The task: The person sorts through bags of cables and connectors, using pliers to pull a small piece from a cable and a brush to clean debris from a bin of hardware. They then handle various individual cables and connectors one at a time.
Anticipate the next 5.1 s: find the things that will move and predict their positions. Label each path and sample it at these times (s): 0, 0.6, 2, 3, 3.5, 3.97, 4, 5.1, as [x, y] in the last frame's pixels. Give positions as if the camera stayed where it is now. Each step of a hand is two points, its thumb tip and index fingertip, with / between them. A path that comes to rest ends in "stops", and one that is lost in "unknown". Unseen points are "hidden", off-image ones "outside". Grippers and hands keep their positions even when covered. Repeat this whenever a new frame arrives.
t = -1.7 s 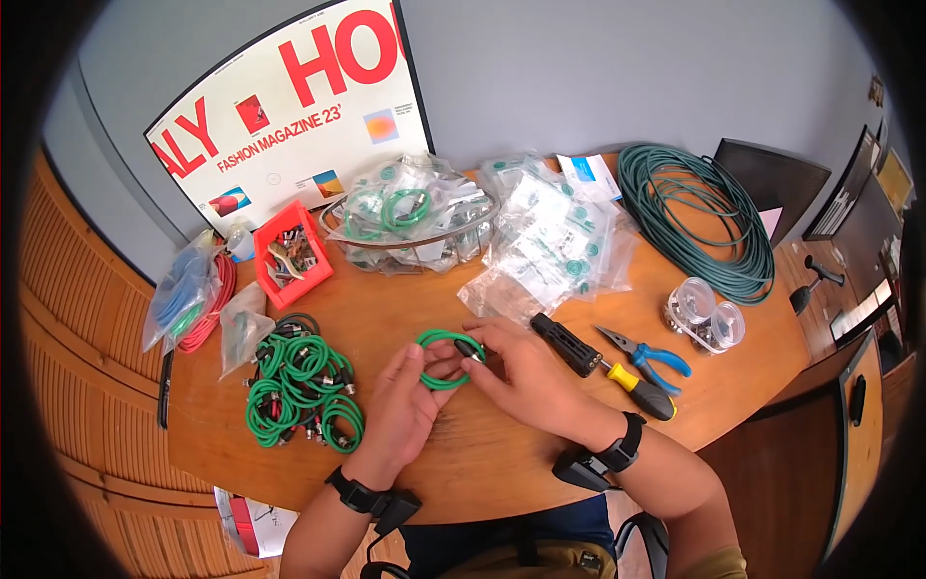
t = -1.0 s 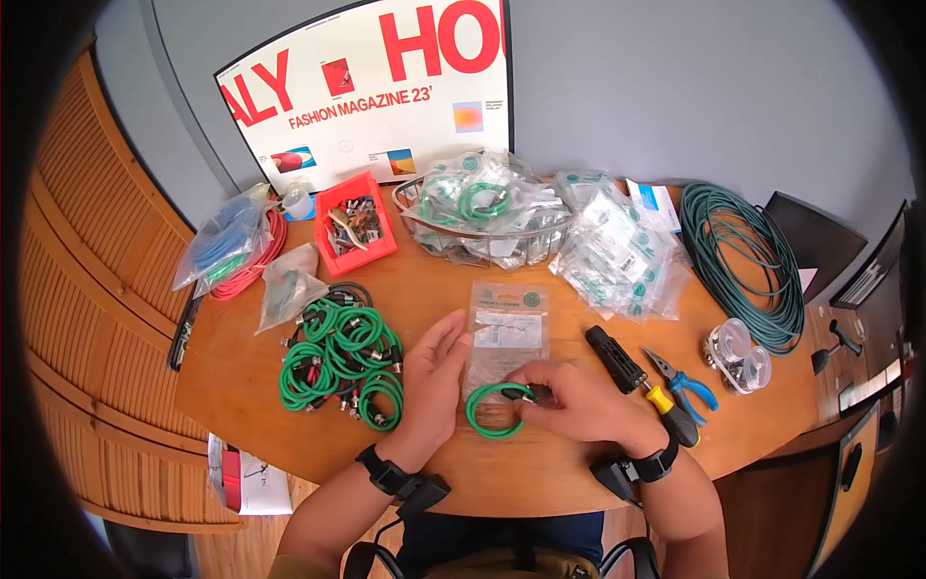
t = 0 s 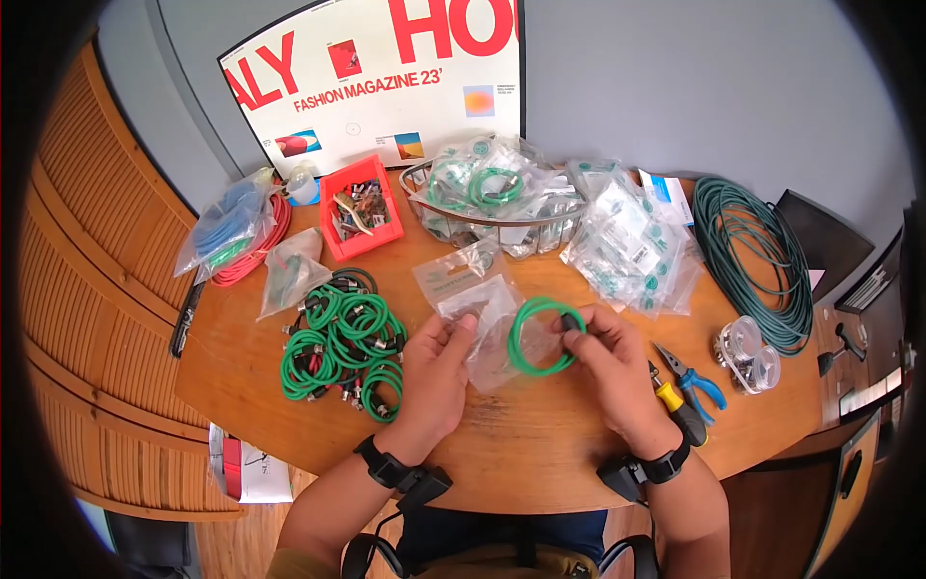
coiled green cable: [546, 337] [579, 283] [540, 327] [497, 353] [497, 347] [492, 350] [494, 342] [422, 178]
clear labeled plastic bag: [475, 314] [488, 311] [492, 313] [506, 332] [504, 326] [513, 322] [517, 315] [452, 171]
left hand: [470, 318]/[476, 301] [469, 321]/[465, 289] [457, 315]/[476, 299] [478, 324]/[495, 305] [475, 322]/[495, 305] [478, 325]/[492, 305] [477, 324]/[490, 302] [486, 334]/[501, 313]
right hand: [564, 337]/[552, 328] [601, 301]/[595, 286] [560, 335]/[572, 309] [552, 345]/[547, 313] [542, 349]/[557, 331] [529, 354]/[524, 343] [531, 346]/[526, 336] [428, 187]/[436, 165]

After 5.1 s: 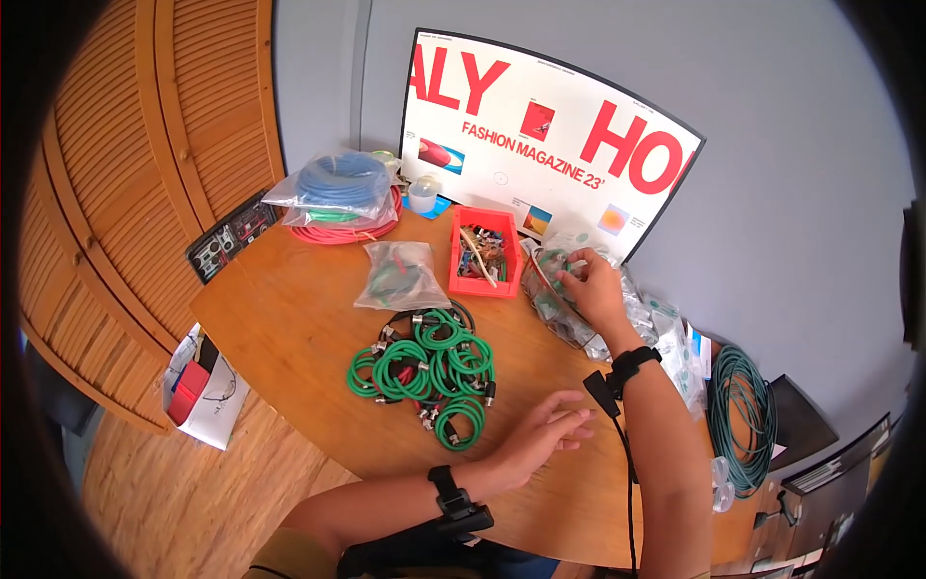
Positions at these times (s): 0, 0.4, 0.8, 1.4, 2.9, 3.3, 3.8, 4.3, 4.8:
coiled green cable: hidden hidden hidden hidden [623, 415] [580, 477] [634, 421] [608, 425] [596, 422]
clear labeled plastic bag: hidden hidden hidden hidden [642, 381] [566, 401] [578, 399] [584, 413] [589, 423]
left hand: [581, 411]/[584, 398] [584, 412]/[588, 408] [578, 415]/[585, 410] [566, 418]/[572, 403] [580, 404]/[583, 402] [563, 389]/[567, 386] [566, 384]/[578, 391] [572, 395]/[583, 403] [573, 395]/[584, 395]
right hand: [562, 275]/[574, 260] [559, 276]/[563, 249] [541, 283]/[546, 253] [510, 363]/[508, 340] [629, 428]/[632, 402] [593, 480]/[579, 460] [637, 421]/[651, 413] [606, 433]/[629, 420] [606, 443]/[617, 415]

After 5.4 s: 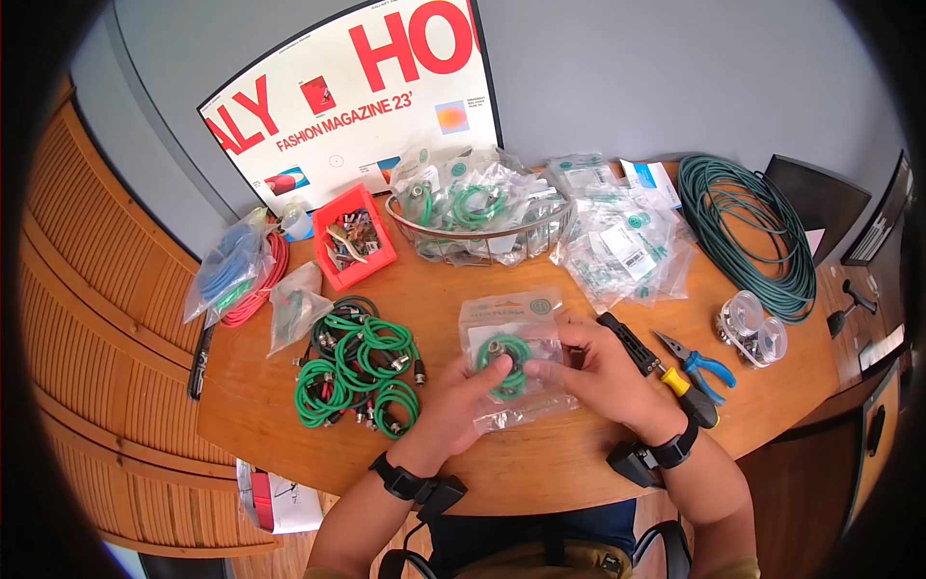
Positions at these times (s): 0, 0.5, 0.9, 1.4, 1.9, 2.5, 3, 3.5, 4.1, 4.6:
coiled green cable: [503, 366] [500, 357] [519, 363] [518, 353] [514, 158] [474, 181] hidden hidden hidden hidden
clear labeled plastic bag: [515, 358] [515, 351] [535, 356] [528, 343] [510, 163] [472, 176] [451, 189] [428, 188] [431, 186] [435, 195]
left hand: [495, 351]/[519, 337] [528, 388]/[522, 334] [537, 399]/[536, 341] [537, 395]/[535, 333] [543, 403]/[528, 341] [532, 388]/[524, 337] stops
right hand: [534, 365]/[522, 340] [547, 329]/[549, 295] [550, 339]/[545, 323] [532, 363]/[529, 316] [531, 151]/[528, 143] [479, 160]/[487, 159] [465, 184]/[475, 174] [416, 203]/[414, 185] [414, 207]/[426, 178] [416, 209]/[436, 189]

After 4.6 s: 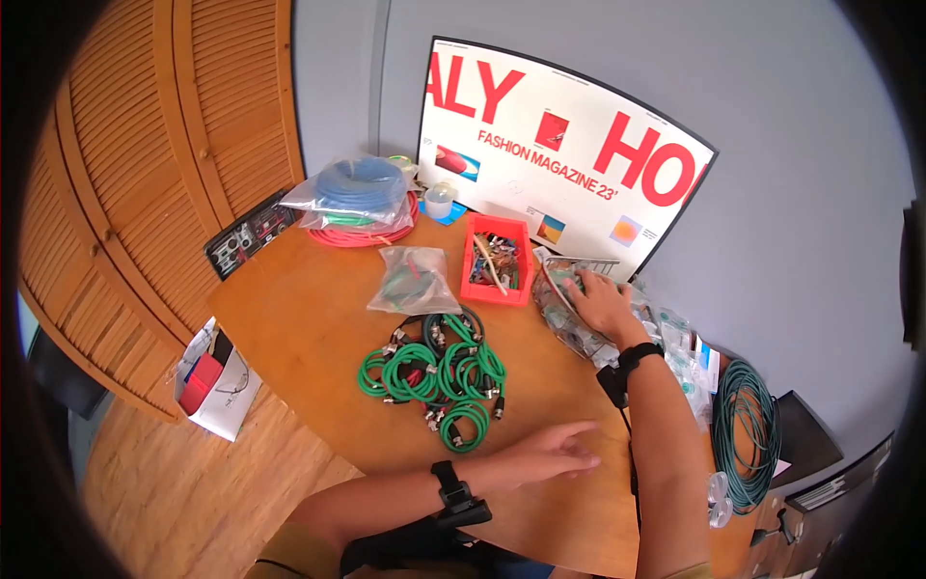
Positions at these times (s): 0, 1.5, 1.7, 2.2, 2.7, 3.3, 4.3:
coiled green cable: hidden [568, 420] [568, 421] [558, 413] [571, 409] [645, 410] [657, 409]
clear labeled plastic bag: hidden [684, 414] [679, 409] [667, 411] [610, 433] [603, 437] [603, 404]
left hand: [596, 460]/[596, 429] [579, 409]/[585, 402] [575, 404]/[583, 402] [566, 391]/[579, 405] [559, 384]/[579, 404] [592, 429]/[595, 412] [569, 392]/[577, 400]
right hand: [567, 283]/[581, 274] [602, 434]/[600, 421] [646, 423]/[657, 420] [635, 426]/[640, 429] [600, 437]/[595, 423] [654, 425]/[637, 416] [664, 420]/[651, 417]

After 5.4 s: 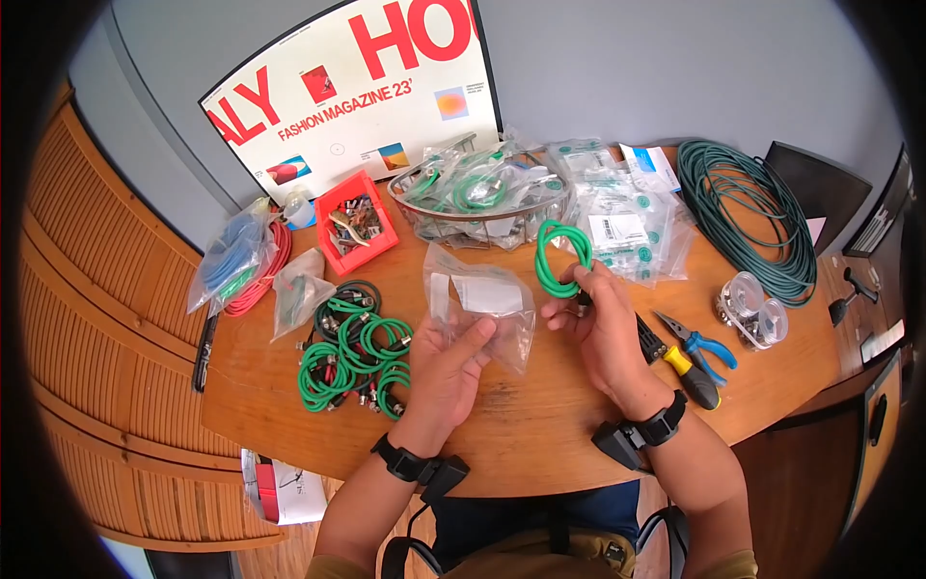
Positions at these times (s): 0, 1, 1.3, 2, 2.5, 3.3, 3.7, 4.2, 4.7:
coiled green cable: [563, 261] [547, 270] [516, 296] [520, 293] [532, 291] [525, 304] [517, 313] [523, 307] [525, 314]
left hand: [489, 320]/[475, 312] [454, 305]/[460, 291] [460, 309]/[469, 296] [444, 309]/[472, 290] [474, 320]/[463, 298] [467, 314]/[456, 291] [469, 316]/[455, 291] [485, 325]/[462, 282] [491, 329]/[466, 283]
right hand: [582, 266]/[566, 273] [564, 278]/[552, 282] [530, 311]/[545, 307] [526, 314]/[540, 312] [535, 300]/[543, 308] [535, 314]/[557, 317] [529, 319]/[549, 321] stops

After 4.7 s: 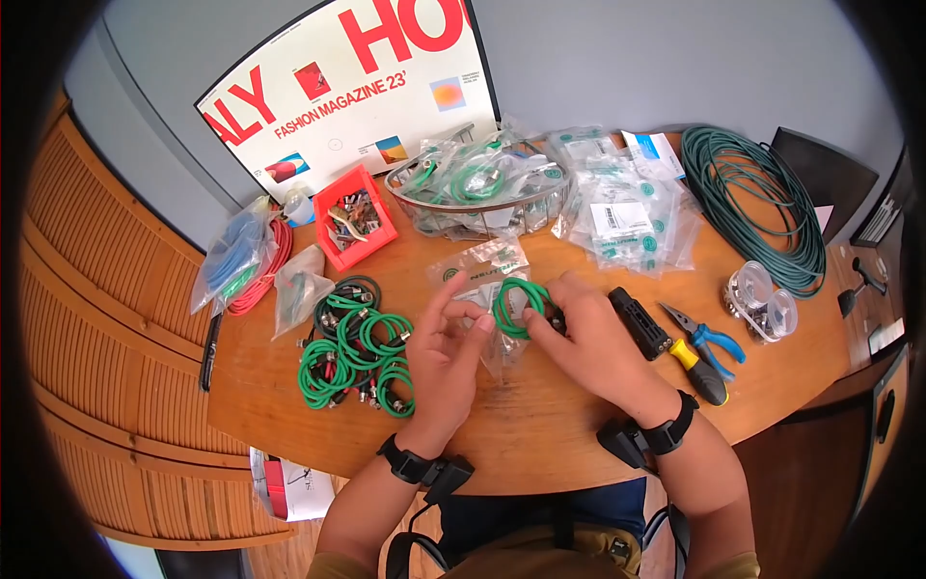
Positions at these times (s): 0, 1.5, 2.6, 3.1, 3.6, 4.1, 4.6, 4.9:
coiled green cable: [524, 308] [500, 315] [518, 291] [514, 294] [516, 298] [505, 310] [509, 328] [503, 337]
clear labeled plastic bag: [486, 300] [475, 303] [457, 301] [470, 304] [467, 315] [478, 300] [497, 318] [492, 330]
left hand: [489, 324]/[462, 276] [450, 298]/[481, 290] [457, 315]/[457, 286] [447, 308]/[462, 279] [467, 307]/[472, 279] [424, 293]/[480, 278] [465, 298]/[505, 296] [458, 299]/[497, 294]
right hand: [529, 311]/[546, 311] [526, 310]/[536, 290] [534, 294]/[552, 278] [532, 305]/[552, 284] [532, 298]/[544, 282] [527, 311]/[537, 292] [534, 324]/[530, 295] [531, 331]/[520, 299]

